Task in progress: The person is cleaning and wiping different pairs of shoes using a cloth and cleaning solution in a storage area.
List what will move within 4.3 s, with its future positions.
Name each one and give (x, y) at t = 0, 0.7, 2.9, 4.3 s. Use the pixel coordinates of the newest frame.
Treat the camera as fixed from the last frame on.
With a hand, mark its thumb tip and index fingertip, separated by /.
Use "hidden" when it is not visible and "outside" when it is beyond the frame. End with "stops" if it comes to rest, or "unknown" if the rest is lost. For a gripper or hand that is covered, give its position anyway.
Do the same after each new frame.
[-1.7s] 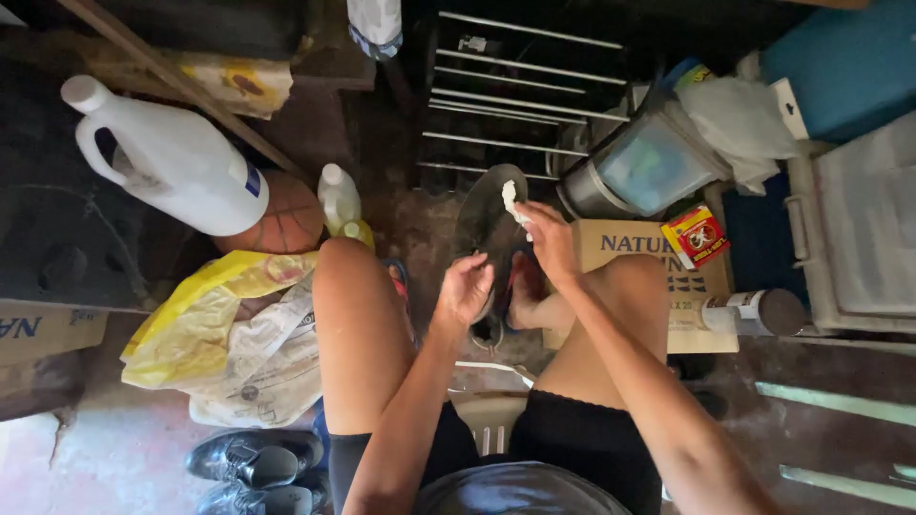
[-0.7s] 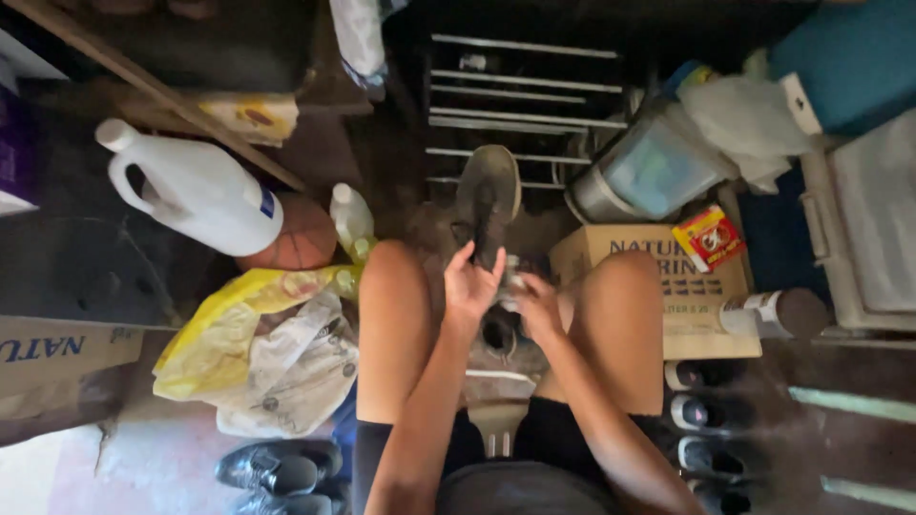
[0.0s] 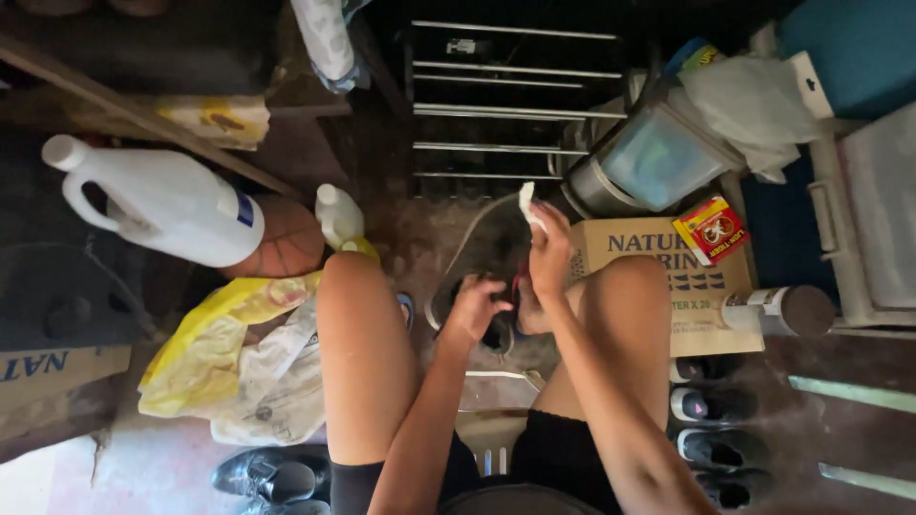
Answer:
crumpled white cloth: (528, 203) (515, 225) (466, 256) (476, 309)
dark sneaker with beige sole: (482, 257) (472, 267) (446, 192) (439, 151)
dark sneaker with beige sole: (497, 336) (497, 336) (497, 336) (485, 298)
left hand: (503, 280)/(492, 272) (509, 283)/(498, 270) (401, 219)/(391, 218) (476, 228)/(468, 192)
right hand: (534, 219)/(528, 208) (522, 244)/(508, 233) (468, 236)/(470, 238) (514, 294)/(520, 245)

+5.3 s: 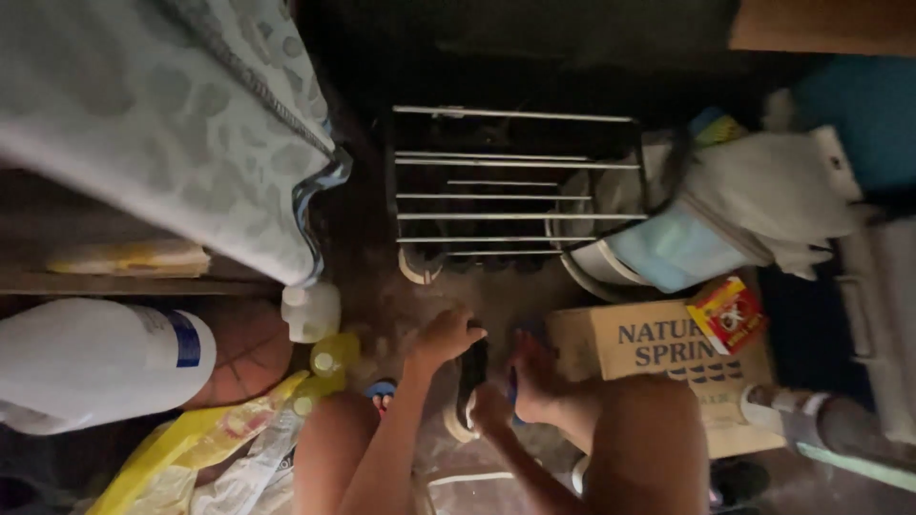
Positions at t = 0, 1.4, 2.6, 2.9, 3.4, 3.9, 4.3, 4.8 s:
crumpled white cloth: hidden hidden hidden hidden hidden (539, 414) (458, 430) (496, 349)
dark sneaker with beige sole: (469, 383) (512, 497) (476, 476) (471, 477) (471, 445) outside outside outside
left hand: (483, 331)/(466, 332) (439, 341)/(449, 351) (400, 356)/(418, 368) (405, 357)/(414, 356) (398, 363)/(406, 361) (429, 435)/(458, 420) (410, 438)/(458, 426) (469, 456)/(490, 441)
right hand: (476, 415)/(475, 410) (442, 445)/(439, 450) (427, 449)/(435, 459) (423, 449)/(429, 456) (427, 460)/(435, 466) (550, 403)/(545, 395) (456, 466)/(430, 453) (502, 368)/(487, 358)

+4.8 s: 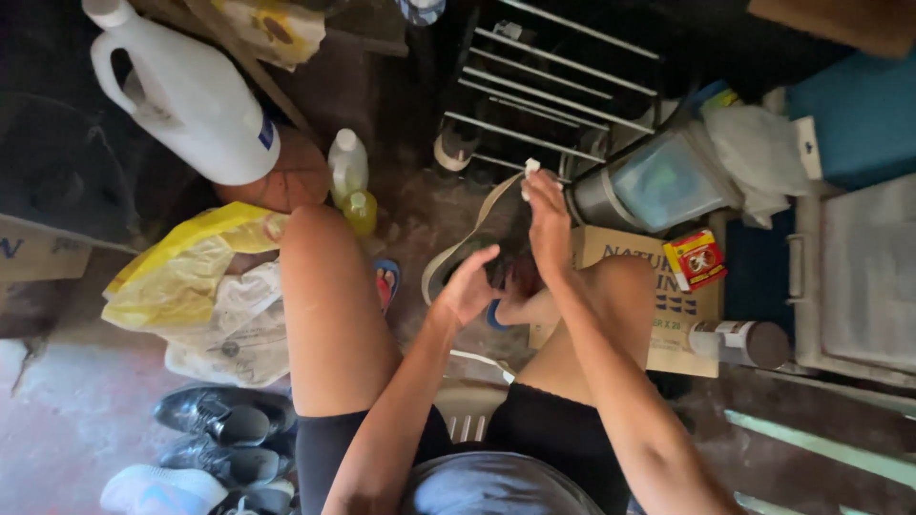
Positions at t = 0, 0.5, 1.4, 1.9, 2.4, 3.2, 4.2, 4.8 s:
crumpled white cloth: (531, 176) (490, 224) (517, 200) (512, 247) (488, 291) (519, 201) (545, 202) (523, 209)
dark sneaker with beige sole: (484, 240) (471, 246) (494, 235) (476, 210) (466, 212) (491, 248) (474, 245) (495, 241)
left hand: (497, 239)/(511, 244) (515, 282)/(498, 282) (484, 240)/(498, 240) (443, 220)/(467, 236) (432, 221)/(456, 229) (501, 253)/(501, 256) (515, 281)/(502, 284) (482, 247)/(493, 246)
right hand: (531, 194)/(522, 183) (485, 254)/(473, 243) (521, 217)/(507, 209) (508, 251)/(508, 236) (490, 280)/(498, 266) (518, 219)/(508, 209) (542, 221)/(528, 211) (523, 222)/(515, 215)

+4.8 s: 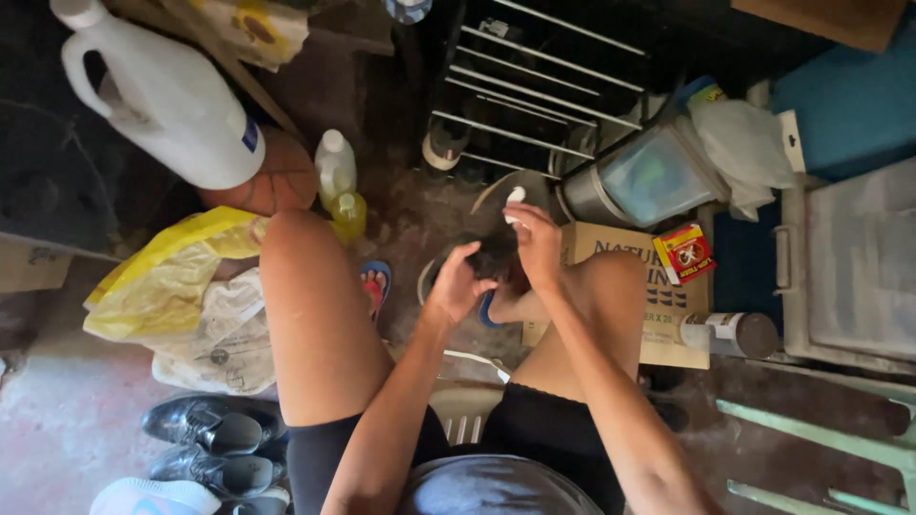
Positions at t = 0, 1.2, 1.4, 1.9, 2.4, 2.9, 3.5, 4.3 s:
crumpled white cloth: (514, 203) (484, 290) (467, 310) (463, 309) (460, 309) (480, 252) (503, 185) (506, 204)
dark sneaker with beige sole: (487, 236) (443, 202) (439, 221) (416, 231) (473, 231) (493, 169) (492, 155) (493, 150)
left hand: (474, 243)/(485, 242) (418, 219)/(443, 229) (418, 226)/(439, 231) (401, 235)/(416, 240) (446, 216)/(425, 210) (464, 187)/(465, 174) (518, 189)/(512, 175) (502, 172)/(495, 165)
right hand: (515, 216)/(506, 210) (495, 278)/(490, 265) (457, 311)/(463, 284) (436, 333)/(441, 304) (448, 287)/(457, 267) (501, 202)/(497, 186) (496, 180)/(498, 168) (498, 175)/(502, 165)

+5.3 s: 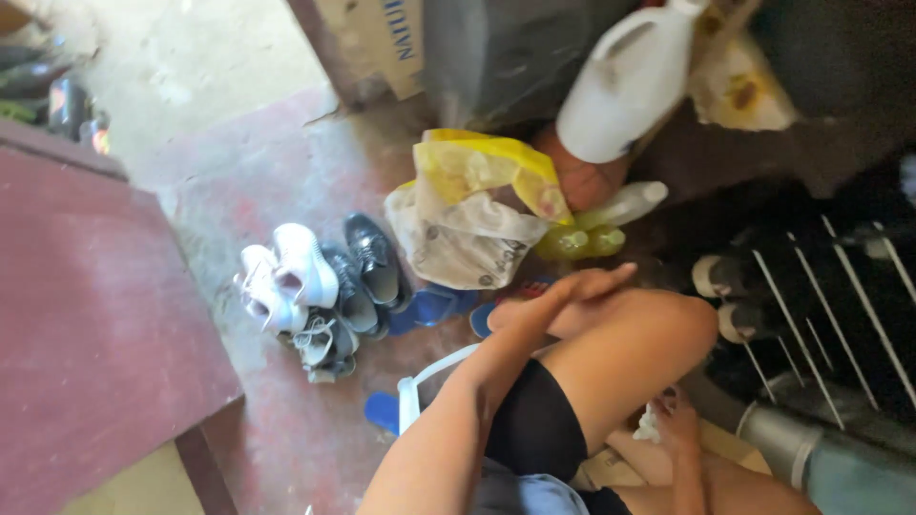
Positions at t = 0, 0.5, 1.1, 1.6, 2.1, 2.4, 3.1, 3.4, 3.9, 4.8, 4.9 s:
crumpled white cloth: (648, 423) (645, 428) (645, 394) (645, 368) (717, 316) (682, 317) (615, 339) (337, 430) (348, 384) (339, 399) (343, 399)
pair of white sneakers: (286, 278) (286, 278) (286, 278) (286, 278) (286, 278) (286, 278) (286, 278) (286, 278) (281, 277) (270, 396) (273, 425)
left hand: (634, 265)/(622, 293) (501, 276)/(511, 266) (362, 354)/(353, 350) (399, 353)/(401, 345) (367, 398)/(369, 386) (373, 410)/(372, 399) (369, 411)/(371, 406) (351, 398)/(352, 389) (293, 319)/(276, 294) (288, 420)/(277, 421) (292, 441)/(284, 444)
right hand: (650, 395)/(667, 381) (646, 398)/(647, 390) (650, 396)/(654, 391) (663, 348)/(666, 340) (747, 300)/(756, 286) (705, 292)/(716, 278) (645, 308)/(656, 293) (311, 409)/(298, 406) (327, 360)/(324, 357) (316, 373)/(313, 372) (320, 375)/(318, 373)

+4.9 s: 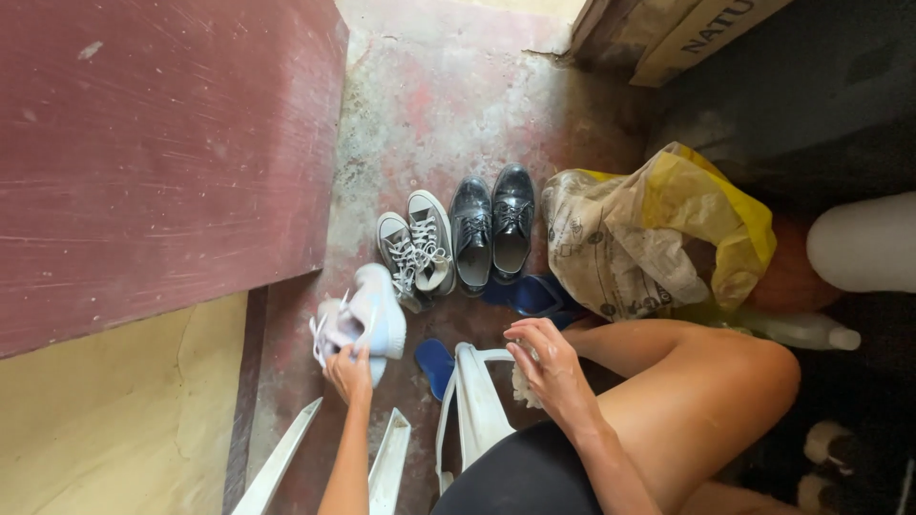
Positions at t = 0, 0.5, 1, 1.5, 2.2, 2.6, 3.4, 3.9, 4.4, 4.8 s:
crumpled white cloth: (524, 385) (526, 385) (530, 379) (531, 375) (531, 376) (544, 388) outside outside outside outside
pair of white sneakers: (358, 322) (345, 309) (363, 300) (363, 300) (363, 300) (363, 300) hidden hidden hidden hidden
pair of dark canvas sneakers with white laces: (417, 248) (417, 248) (417, 248) (417, 248) (419, 247) (422, 261) (659, 442) outside outside outside
left hand: (366, 345)/(354, 342) (370, 343)/(361, 341) (438, 300)/(425, 277) (437, 303)/(425, 276) (448, 287)/(427, 275) (425, 278)/(413, 276) unknown
right hand: (511, 345)/(506, 340) (512, 346)/(509, 338) (515, 339)/(511, 331) (516, 335)/(514, 329) (517, 335)/(515, 329) (533, 344)/(529, 338) outside outside outside outside

